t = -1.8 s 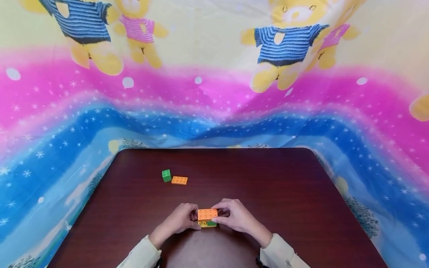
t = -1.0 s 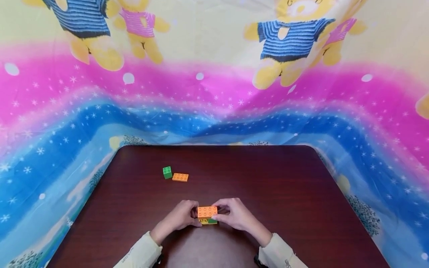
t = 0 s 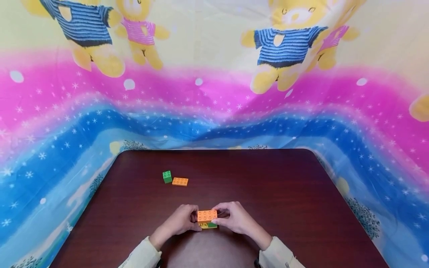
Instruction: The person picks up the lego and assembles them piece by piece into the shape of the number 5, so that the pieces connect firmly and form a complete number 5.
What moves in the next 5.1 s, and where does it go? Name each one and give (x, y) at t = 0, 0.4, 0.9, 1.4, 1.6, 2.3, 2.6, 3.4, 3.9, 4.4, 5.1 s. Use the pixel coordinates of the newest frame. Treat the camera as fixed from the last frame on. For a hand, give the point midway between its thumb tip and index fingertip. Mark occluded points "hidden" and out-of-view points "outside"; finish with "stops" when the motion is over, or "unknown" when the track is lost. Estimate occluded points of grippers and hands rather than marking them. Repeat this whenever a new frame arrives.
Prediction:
green square lego brick: (167, 176) (167, 176) (167, 176) (167, 176) (167, 176) (167, 176) (167, 176) (170, 172) (175, 176) (183, 184) (192, 197)
left hand: (202, 227) (202, 216) (179, 172) (168, 171) (167, 172) (169, 176) (169, 175) (173, 173) (179, 177) (188, 185) (196, 198)

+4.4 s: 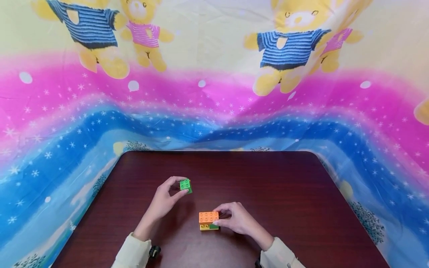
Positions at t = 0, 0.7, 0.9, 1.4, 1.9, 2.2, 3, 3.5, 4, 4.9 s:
green square lego brick: (185, 185) (193, 198) (195, 201) (200, 207) (201, 211) (202, 212) stops
left hand: (189, 186) (198, 199) (199, 202) (205, 208) (206, 212) (207, 213) stops

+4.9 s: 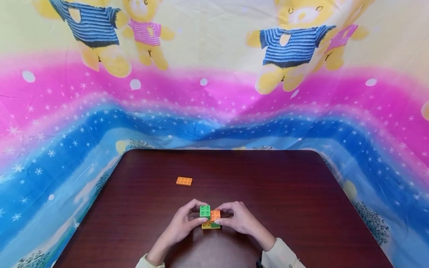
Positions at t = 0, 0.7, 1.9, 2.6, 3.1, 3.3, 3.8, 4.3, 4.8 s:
left hand: (209, 214) (210, 214) (210, 214) (210, 214) (210, 214) (210, 214) (204, 211) (187, 186) (183, 177)

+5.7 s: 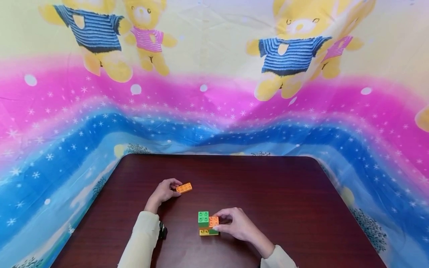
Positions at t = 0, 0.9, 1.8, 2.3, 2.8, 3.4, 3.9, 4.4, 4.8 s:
flat orange lego plate: (184, 188) (185, 187) (189, 186) (193, 190) (196, 195) (200, 200) (204, 204) (206, 208) (206, 210)
left hand: (182, 190) (183, 190) (188, 189) (191, 193) (195, 198) (199, 203) (202, 207) (204, 211) (204, 213)

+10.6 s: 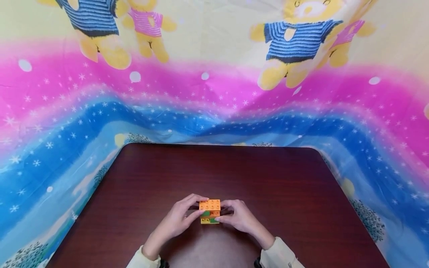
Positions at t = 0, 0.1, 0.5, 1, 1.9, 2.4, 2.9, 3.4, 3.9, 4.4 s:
green square lego brick: (206, 214) (206, 213) (206, 214) (207, 214) (208, 212) (208, 205) (209, 193) (211, 186) (213, 182) (212, 180)
flat orange lego plate: (210, 205) (210, 205) (210, 205) (210, 205) (211, 203) (212, 196) (214, 183) (216, 177) (217, 174) (216, 173)
orange, green and yellow lego stack: (210, 219) (210, 219) (210, 219) (210, 219) (211, 218) (212, 214) (214, 206) (216, 200) (218, 197) (218, 196)
left hand: (209, 207) (209, 207) (209, 207) (209, 207) (211, 206) (212, 196) (213, 183) (214, 177) stops
right hand: (217, 215) (217, 215) (217, 215) (217, 215) (217, 213) (218, 208) (221, 198) (224, 193) stops

